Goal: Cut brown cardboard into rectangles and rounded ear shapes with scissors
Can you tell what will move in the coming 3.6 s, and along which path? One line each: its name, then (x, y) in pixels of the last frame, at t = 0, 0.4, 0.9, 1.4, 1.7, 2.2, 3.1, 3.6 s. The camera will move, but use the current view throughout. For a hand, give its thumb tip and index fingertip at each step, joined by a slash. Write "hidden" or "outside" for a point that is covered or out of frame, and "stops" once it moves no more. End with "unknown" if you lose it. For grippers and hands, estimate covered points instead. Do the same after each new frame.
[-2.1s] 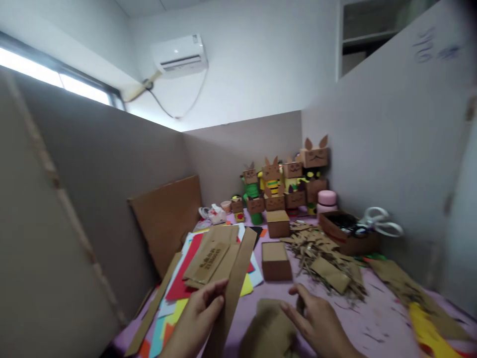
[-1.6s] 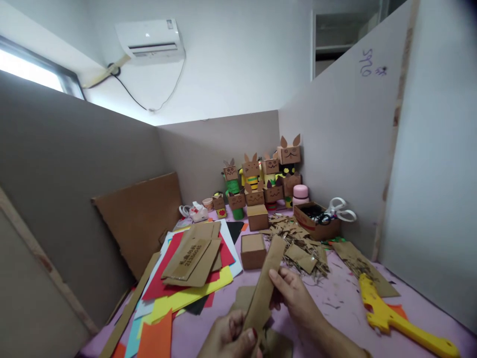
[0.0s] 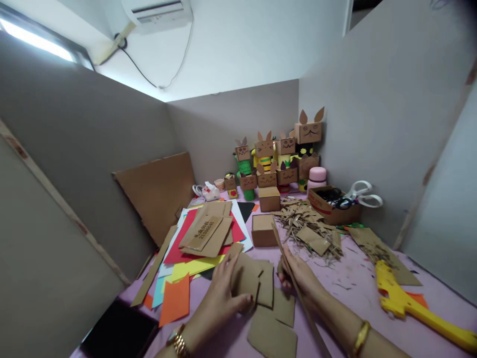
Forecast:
bunch of small cardboard pieces: (261, 293) (261, 291) (260, 290) (259, 294) (257, 292) (257, 288) (273, 323) (276, 308)
left hand: (246, 301)/(240, 255) (234, 267)/(236, 256) (240, 289)/(243, 254) (235, 303)/(238, 293) (225, 282)/(222, 280) (232, 271)/(233, 267) (271, 341)/(275, 315) (274, 328)/(279, 300)

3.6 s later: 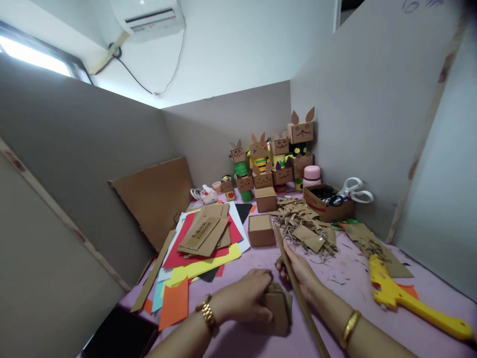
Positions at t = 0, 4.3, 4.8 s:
long cardboard strip: (297, 290) (286, 277) (281, 264)
bunch of small cardboard pieces: (273, 308) (247, 331) (200, 263)
left hand: (269, 327)/(274, 300) (246, 347)/(243, 289) unknown
right hand: (283, 242)/(280, 265) (276, 255)/(277, 274) (274, 257)/(277, 274)

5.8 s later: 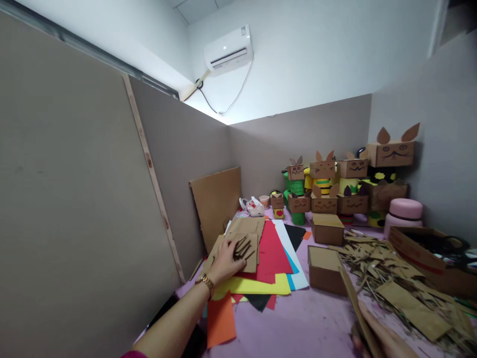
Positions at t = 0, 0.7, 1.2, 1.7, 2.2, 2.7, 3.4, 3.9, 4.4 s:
long cardboard strip: (359, 318) (366, 332) (367, 335) (370, 342) (370, 343) (365, 336) (364, 335) (347, 345) (332, 354)
small orange paper piece: (221, 320) (220, 311) (240, 319) (259, 320) (260, 324) (266, 289) (273, 255) stops
left hand: (242, 263)/(240, 241) (212, 299)/(214, 296) (228, 317)/(234, 305) (245, 320)/(246, 309) (247, 310)/(247, 306) unknown
right hand: (350, 305)/(354, 335) (353, 314)/(355, 331) (351, 307)/(355, 337) (351, 303)/(352, 334) (350, 304)/(352, 332) (349, 302)/(351, 334) (349, 299)/(351, 329) (336, 319)/(351, 351) (337, 325)/(336, 330)

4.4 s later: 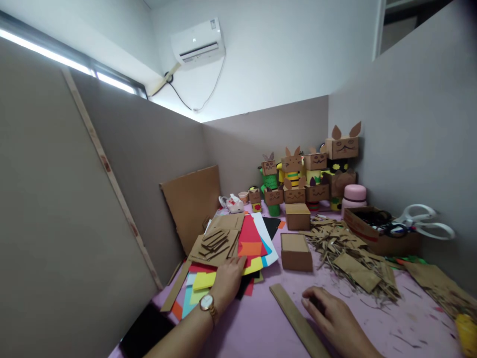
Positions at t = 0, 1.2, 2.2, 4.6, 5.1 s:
long cardboard strip: (300, 324) (310, 338) (305, 331) (294, 289) (281, 294)
left hand: (239, 269)/(248, 259) (267, 303)/(277, 288) (292, 275)/(288, 254) (286, 272)/(288, 275) (260, 258)/(261, 263)
right hand: (303, 299)/(304, 304) outside/(309, 347) (317, 277)/(313, 253) (300, 306)/(301, 310) (299, 320)/(296, 334)

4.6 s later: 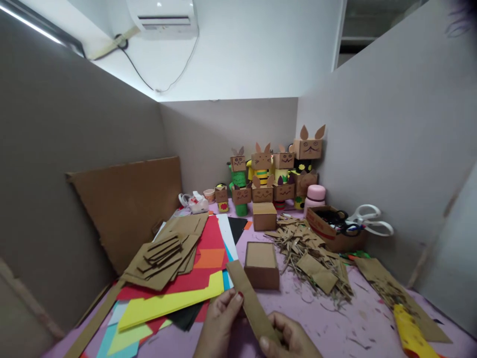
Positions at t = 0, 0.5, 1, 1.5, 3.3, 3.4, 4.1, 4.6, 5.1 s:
long cardboard strip: (255, 312) (238, 323) (235, 297) (266, 250) (326, 258) stops
small cardboard rectangle: hidden hidden hidden hidden hidden hidden (182, 238) (272, 333) (282, 312)
small cardboard rectangle: hidden hidden hidden hidden hidden hidden hidden (252, 298) (252, 309)
left hand: (247, 294)/(249, 296) (216, 277)/(217, 283) (233, 285)/(236, 296) (225, 280)/(222, 276) unknown
right hand: (260, 341)/(262, 340) outside (265, 320)/(251, 355) (286, 290)/(267, 308) unknown

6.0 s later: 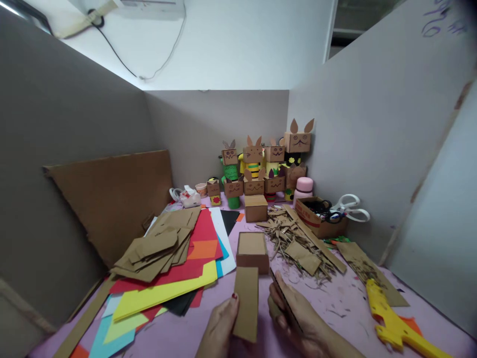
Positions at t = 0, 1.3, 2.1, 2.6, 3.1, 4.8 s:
small cardboard rectangle: (286, 303) (270, 325) (251, 314) (257, 295) (258, 298) hidden
small cardboard rectangle: (246, 303) (265, 327) (236, 307) hidden hidden hidden
left hand: (244, 295)/(249, 321) (266, 320)/(266, 335) (250, 309)/(248, 281) unknown
right hand: (274, 270)/(279, 307) (272, 287)/(248, 306) (251, 311)/(251, 313) (261, 289)/(256, 294) (257, 306)/(252, 290) (361, 215)/(360, 211)

